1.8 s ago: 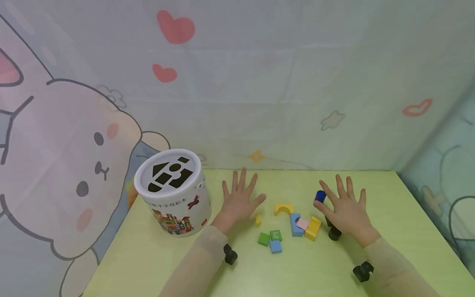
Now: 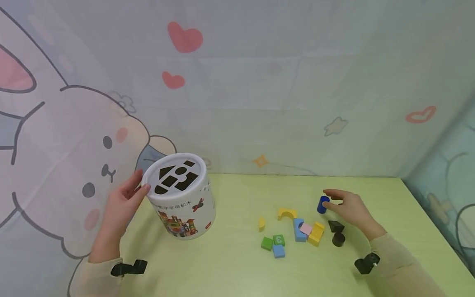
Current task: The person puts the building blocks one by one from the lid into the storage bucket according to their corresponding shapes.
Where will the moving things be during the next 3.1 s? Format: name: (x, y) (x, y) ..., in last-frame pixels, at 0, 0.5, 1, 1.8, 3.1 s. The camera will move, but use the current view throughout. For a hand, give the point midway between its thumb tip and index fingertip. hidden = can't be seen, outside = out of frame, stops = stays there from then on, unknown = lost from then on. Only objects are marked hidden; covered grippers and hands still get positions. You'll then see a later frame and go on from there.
dark blue cylinder block: (323, 205) (323, 205) (324, 205) (298, 182) (198, 156)
right hand: (316, 194) (316, 196) (316, 197) (292, 175) (199, 149)

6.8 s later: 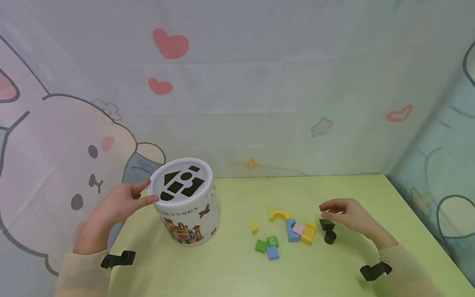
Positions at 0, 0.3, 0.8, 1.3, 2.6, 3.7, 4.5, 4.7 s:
dark brown cylinder block: (330, 237) (330, 237) (330, 237) (330, 237) (331, 237) (292, 200) (259, 178) (251, 173)
right hand: (314, 206) (324, 218) (327, 226) (323, 230) (324, 230) (290, 197) (258, 176) (251, 171)

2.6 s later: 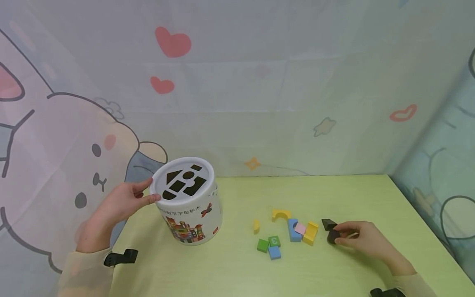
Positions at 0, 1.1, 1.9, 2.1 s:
dark brown cylinder block: (333, 237) (294, 200) (261, 178) (252, 173)
right hand: (326, 230) (292, 197) (260, 176) (252, 171)

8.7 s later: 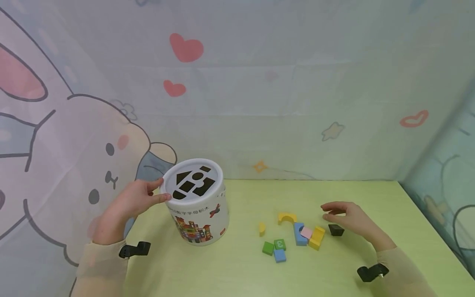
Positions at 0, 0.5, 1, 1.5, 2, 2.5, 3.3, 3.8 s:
dark brown triangular block: (335, 230) (335, 230) (336, 228) (340, 231) (341, 232) (342, 233) (310, 206) (257, 181)
right hand: (315, 208) (321, 223) (325, 221) (329, 223) (333, 225) (333, 229) (305, 201) (256, 179)

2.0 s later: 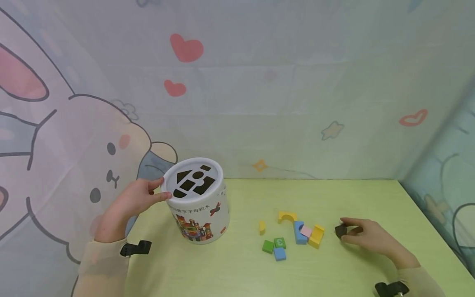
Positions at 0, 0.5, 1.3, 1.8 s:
dark brown triangular block: (341, 231) (342, 232) (310, 205) (257, 180)
right hand: (333, 224) (333, 228) (304, 200) (256, 178)

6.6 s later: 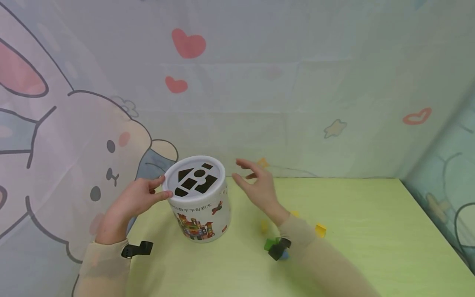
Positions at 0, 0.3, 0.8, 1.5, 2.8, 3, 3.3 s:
right hand: (233, 167) (269, 178) (303, 206) (313, 230) (321, 224) stops

